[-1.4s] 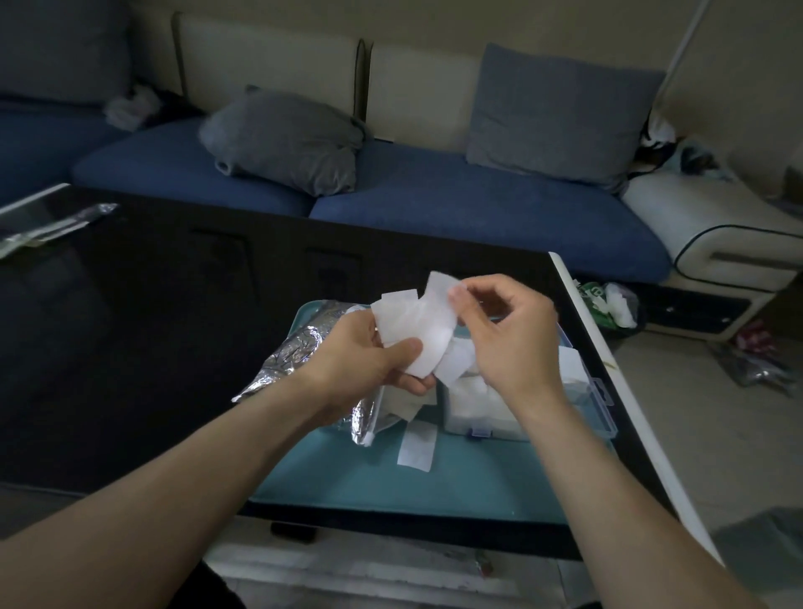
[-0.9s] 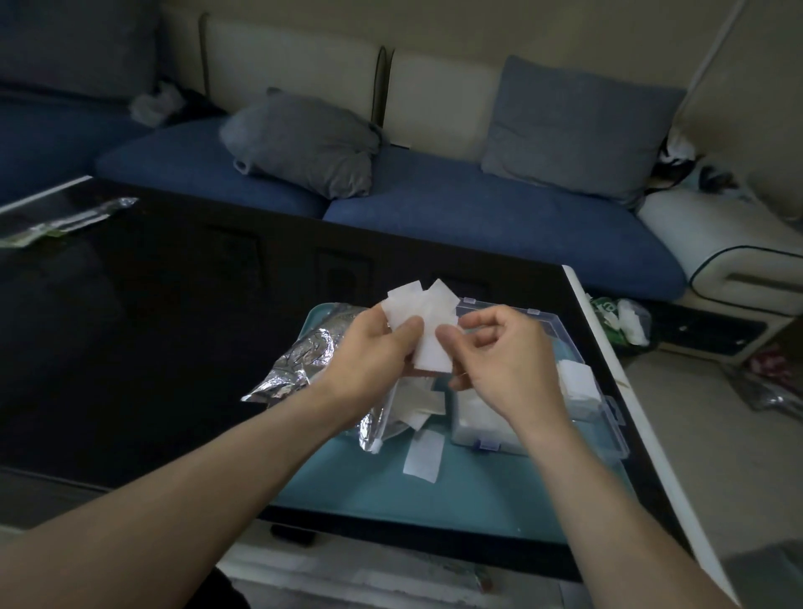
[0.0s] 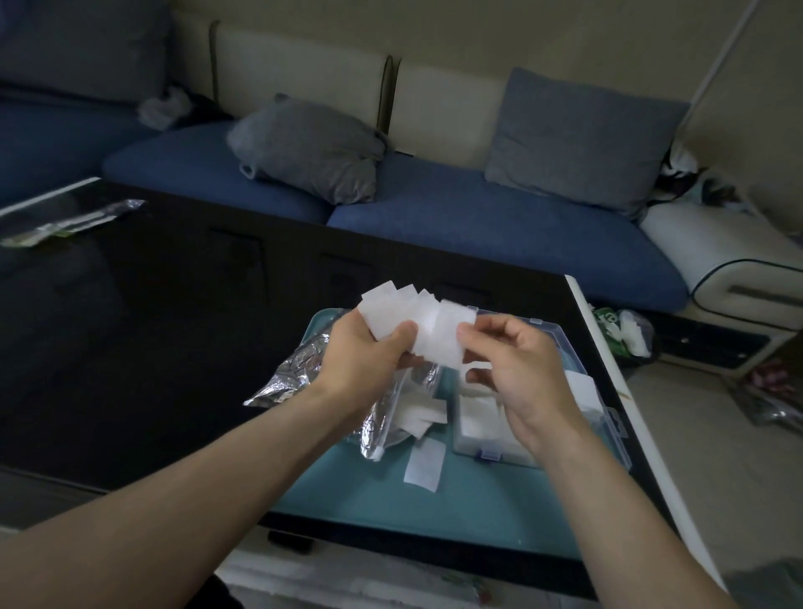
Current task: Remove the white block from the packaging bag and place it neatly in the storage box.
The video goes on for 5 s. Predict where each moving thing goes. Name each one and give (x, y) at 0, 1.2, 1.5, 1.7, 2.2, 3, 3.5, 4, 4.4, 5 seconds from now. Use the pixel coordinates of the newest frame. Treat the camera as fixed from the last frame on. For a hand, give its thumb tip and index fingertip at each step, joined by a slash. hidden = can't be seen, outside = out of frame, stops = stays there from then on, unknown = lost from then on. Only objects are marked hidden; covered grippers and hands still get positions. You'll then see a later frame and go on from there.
stack of white square pads: (420, 321) (430, 325) (431, 326) (439, 327) (448, 350) (444, 351) (438, 355) (437, 344) (424, 332) (435, 325)
left hand: (409, 327)/(416, 323) (447, 357)/(438, 330) (442, 364)/(442, 325) (440, 367)/(440, 326) (457, 393)/(465, 357) (426, 338)/(447, 351) (436, 351)/(446, 351) (425, 337)/(426, 348) (420, 333)/(420, 340) (408, 316)/(434, 332)
right hand: (456, 329)/(460, 326) (452, 335)/(459, 327) (446, 336)/(464, 322) (462, 325)/(475, 318) (458, 358)/(468, 331) (462, 346)/(470, 328) (466, 362)/(463, 334) (475, 364)/(476, 348) (461, 343)/(466, 333) (474, 331)/(467, 329)

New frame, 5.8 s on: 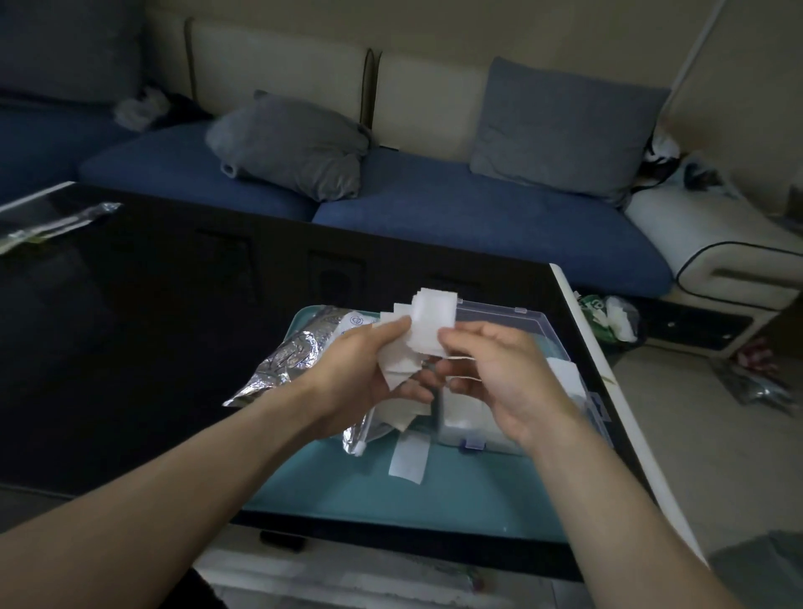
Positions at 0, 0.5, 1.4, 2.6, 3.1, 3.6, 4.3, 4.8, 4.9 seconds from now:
stack of white square pads: (419, 331) (401, 351) (400, 378) (390, 347) (410, 332) (392, 387) (394, 389) (394, 403) (396, 399)
left hand: (414, 323)/(444, 347) (426, 357)/(436, 371) (443, 331)/(462, 348) (379, 285)/(447, 343) (365, 282)/(430, 325) (432, 323)/(443, 349) (428, 360)/(441, 351) (437, 379)/(440, 360) (438, 368)/(437, 352)
right hand: (438, 332)/(439, 330) (419, 338)/(424, 320) (389, 415)/(396, 301) (368, 373)/(389, 323) (424, 333)/(429, 323) (388, 386)/(399, 355) (376, 413)/(368, 306) (368, 439)/(361, 314) (370, 429)/(363, 312)

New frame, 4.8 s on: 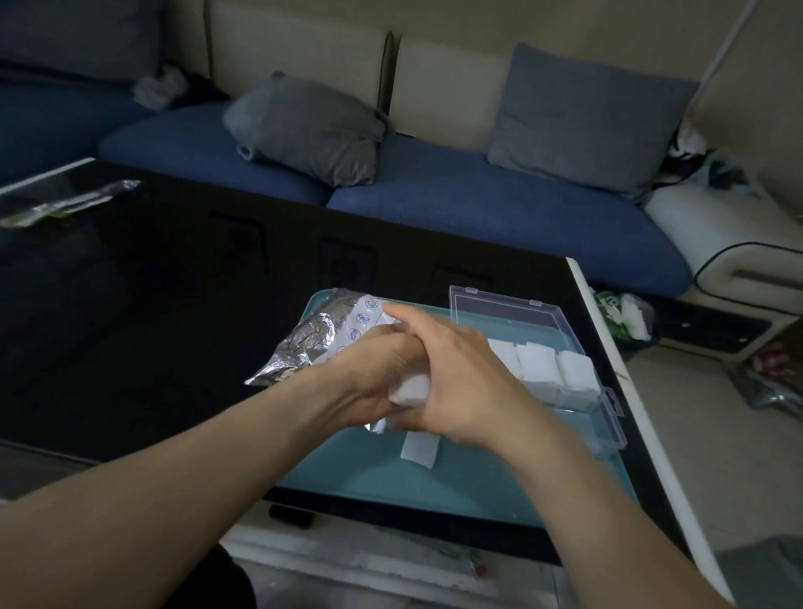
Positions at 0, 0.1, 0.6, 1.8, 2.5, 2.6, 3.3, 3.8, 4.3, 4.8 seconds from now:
stack of white square pads: (410, 387) (412, 383) (404, 394) (504, 405) (475, 398) stops
silver foil packaging bag: (320, 335) (320, 335) (320, 335) (320, 335) (320, 335) (320, 335) (360, 342) (351, 337) (343, 340) (341, 340)
bunch of white square pads: (421, 389) (421, 389) (421, 389) (421, 389) (421, 389) (421, 389) (421, 389) (403, 389) (376, 384) (377, 384)
left hand: (455, 365)/(458, 346) (456, 355)/(455, 339) (447, 357)/(449, 342) (484, 405)/(495, 403) (455, 353)/(463, 361) (442, 323)/(444, 321) (366, 367)/(367, 356) (373, 370)/(369, 362) (368, 366)/(367, 364) (361, 367)/(360, 368)
right hand: (384, 421)/(381, 297) (385, 412)/(382, 296) (384, 429)/(374, 296) (527, 392)/(506, 379) (509, 404)/(502, 401) (506, 370)/(495, 376) (418, 451)/(430, 432) (400, 407)/(423, 368) (384, 395)/(399, 410) (393, 396)/(375, 377)

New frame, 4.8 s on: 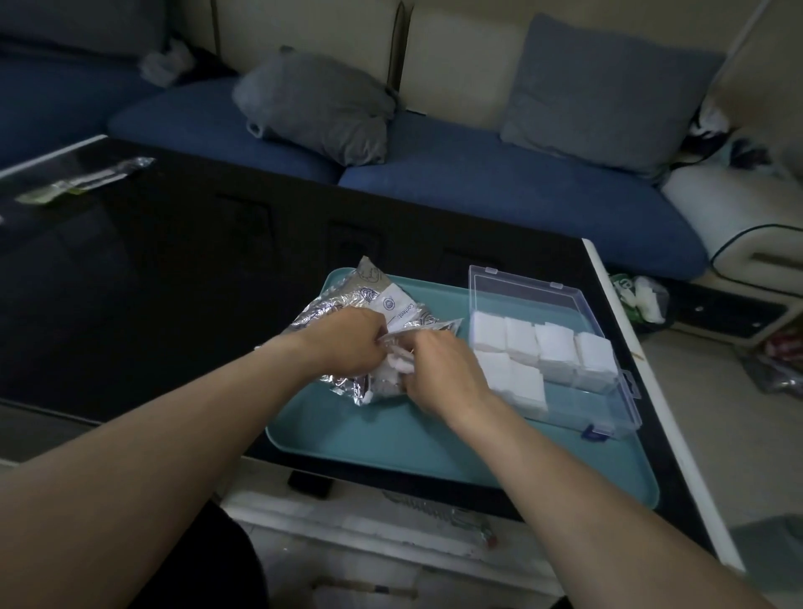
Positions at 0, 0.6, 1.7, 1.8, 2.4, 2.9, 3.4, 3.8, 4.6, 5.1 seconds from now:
silver foil packaging bag: (366, 314) (348, 312) stops
bunch of white square pads: (400, 358) (466, 335) (502, 296) (516, 290) (491, 310) (458, 286) (487, 309) (490, 326) (494, 295) (483, 291)
left hand: (381, 343)/(379, 344) (434, 349)/(434, 285) (444, 304)/(455, 308) (444, 307)/(458, 311) (425, 278)/(438, 288) (420, 275)/(439, 288) (432, 307)/(436, 316) (459, 312)/(467, 345) (462, 321)/(474, 317) (466, 325)/(464, 295)
right hand: (412, 372)/(394, 353) (454, 355)/(457, 341) (497, 302)/(491, 300) (511, 293)/(509, 297) (493, 316)/(495, 316) (436, 306)/(457, 307) (472, 332)/(487, 316) (469, 347)/(495, 343) (474, 302)/(483, 302) (466, 302)/(476, 305)

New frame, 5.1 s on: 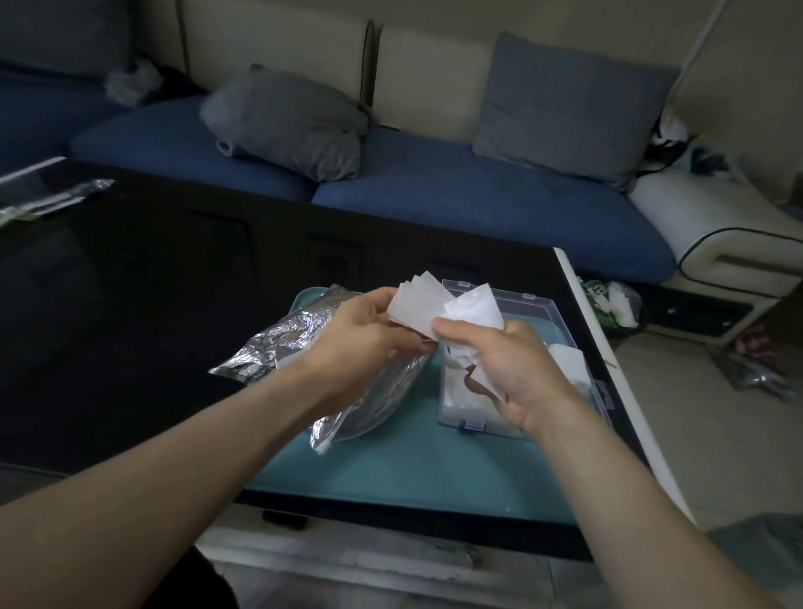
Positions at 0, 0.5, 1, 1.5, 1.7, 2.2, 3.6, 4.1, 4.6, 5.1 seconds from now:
bunch of white square pads: (445, 311) (444, 333) (441, 354) (427, 347) (427, 349) (422, 354) (419, 385) (414, 376) (407, 352) (397, 330)
left hand: (432, 346)/(430, 314) (406, 334)/(414, 340) (415, 374)/(432, 373) (428, 360)/(429, 368) (422, 360)/(430, 364) (422, 350)/(416, 365) (437, 361)/(439, 386) (434, 359)/(433, 381) (412, 335)/(436, 338) (431, 303)/(454, 331)
right hand: (431, 322)/(444, 323) (421, 358)/(440, 350) (436, 356)/(443, 344) (436, 342)/(449, 336) (447, 333)/(456, 334) (436, 335)/(441, 348) (459, 278)/(394, 286) (496, 270)/(420, 269) (425, 342)/(424, 314) (420, 311)/(420, 334)

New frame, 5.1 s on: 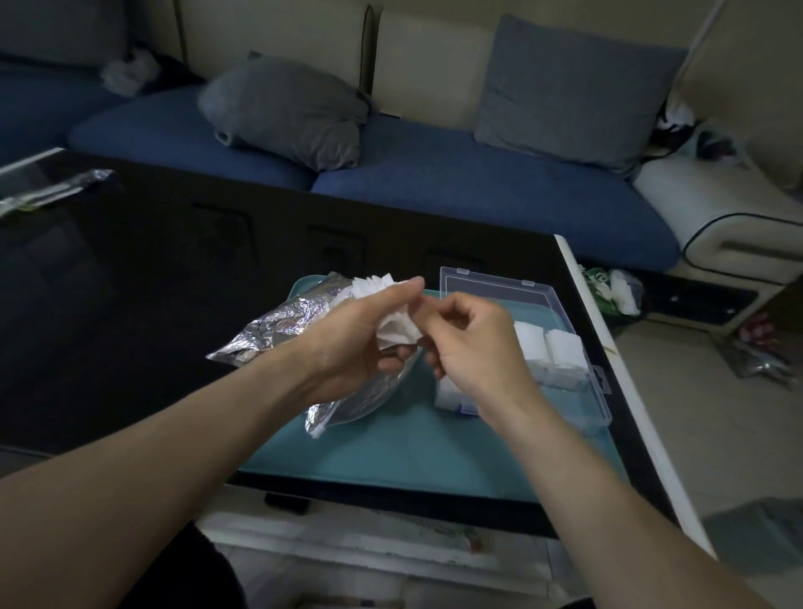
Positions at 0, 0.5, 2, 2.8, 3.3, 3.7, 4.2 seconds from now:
bunch of white square pads: (391, 314) (411, 353) (413, 341) (407, 355) (421, 337) (409, 355) (412, 346)
left hand: (425, 287)/(449, 315) (443, 334)/(465, 331) (449, 342)/(452, 326) (457, 312)/(470, 320) (467, 345)/(468, 338) (457, 355)/(462, 348) (438, 376)/(443, 340)
right hand: (414, 296)/(415, 319) (387, 394)/(398, 279) (388, 384)/(385, 299) (392, 395)/(404, 273) (388, 385)/(405, 317) (381, 400)/(391, 307) (400, 394)/(383, 307)

